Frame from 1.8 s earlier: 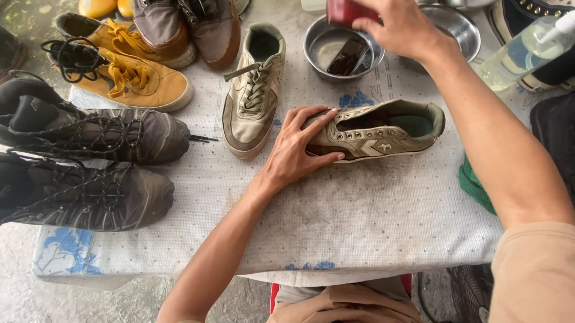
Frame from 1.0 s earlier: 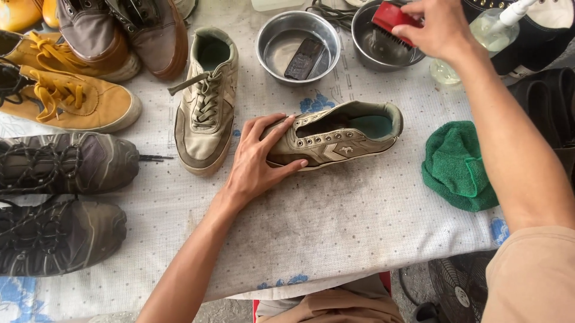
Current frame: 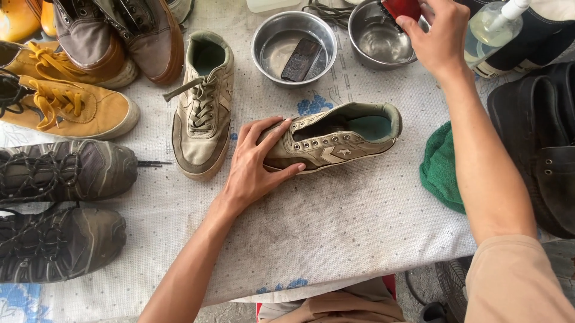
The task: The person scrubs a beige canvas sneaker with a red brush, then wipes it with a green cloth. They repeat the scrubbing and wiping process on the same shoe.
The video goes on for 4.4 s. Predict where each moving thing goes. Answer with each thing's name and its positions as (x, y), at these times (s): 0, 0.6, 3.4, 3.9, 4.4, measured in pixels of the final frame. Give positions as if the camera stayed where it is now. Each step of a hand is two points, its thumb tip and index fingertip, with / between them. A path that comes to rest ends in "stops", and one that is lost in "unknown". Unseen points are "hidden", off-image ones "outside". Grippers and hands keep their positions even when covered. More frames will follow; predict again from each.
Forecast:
red scrubbing brush: (402, 9) (411, 15) hidden hidden (397, 22)

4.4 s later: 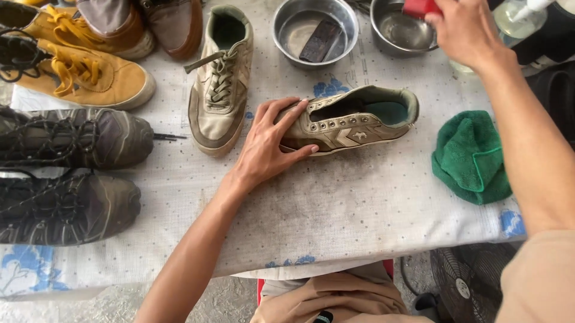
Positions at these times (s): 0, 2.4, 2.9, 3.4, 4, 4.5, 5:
red scrubbing brush: (420, 8) outside outside (441, 13) (440, 12) (422, 20) (377, 138)
left hand: (316, 149)/(306, 99) (319, 163)/(308, 105) (318, 163)/(308, 104) (320, 166)/(311, 106) (325, 178)/(343, 127) (318, 173)/(360, 117) (316, 185)/(347, 108)
right hand: (426, 17)/(425, 5) (422, 7)/outside (427, 0)/outside outside/(441, 21) outside (414, 41)/outside (352, 166)/(391, 117)

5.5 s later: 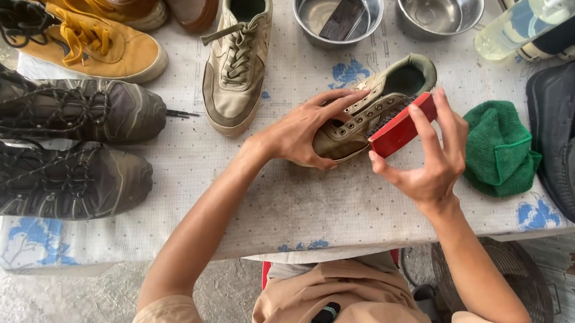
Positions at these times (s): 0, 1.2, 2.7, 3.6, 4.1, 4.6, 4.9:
beige canvas sneaker without laces: (368, 111) (365, 106) (377, 103) stops
red scrubbing brush: (402, 125) (371, 127) (400, 100) (393, 101) (401, 101) (403, 92) (412, 83)
left hand: (338, 166)/(362, 91) (321, 103)/(360, 88) (356, 107)/(375, 78) (355, 116)/(372, 74) (356, 121)/(381, 78) (357, 123)/(382, 82) (344, 103)/(377, 74)
right hand: (370, 161)/(412, 110) (349, 156)/(375, 114) (377, 145)/(396, 94) (381, 143)/(399, 88) (386, 144)/(407, 92) (376, 135)/(400, 91) (375, 122)/(407, 79)

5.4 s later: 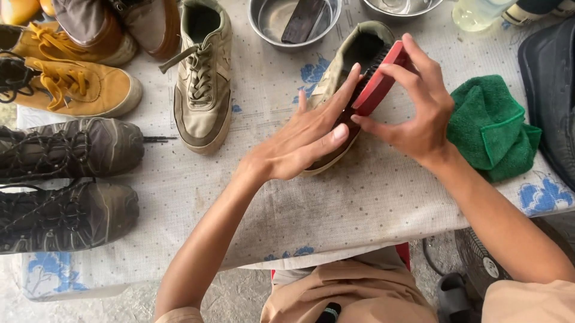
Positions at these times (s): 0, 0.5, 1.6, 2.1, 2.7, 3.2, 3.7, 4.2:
beige canvas sneaker without laces: (345, 97) (345, 101) (339, 105) (338, 102) (339, 106) (329, 104) (324, 87) (331, 80)
red scrubbing brush: (378, 79) (365, 104) (366, 116) (354, 117) (362, 108) (347, 113) (336, 95) (336, 97)
left hand: (346, 132)/(353, 67) (313, 104)/(341, 60) (312, 118)/(355, 90) (308, 120)/(344, 82) (313, 123)/(346, 82) (305, 106)/(341, 77) (296, 109)/(288, 56) (339, 164)/(300, 63)
right hand: (350, 116)/(380, 69) (347, 139)/(369, 81) (341, 135)/(377, 98) (335, 140)/(364, 97) (337, 146)/(359, 97) (323, 154)/(338, 99) (323, 124)/(337, 76) (320, 126)/(336, 82)

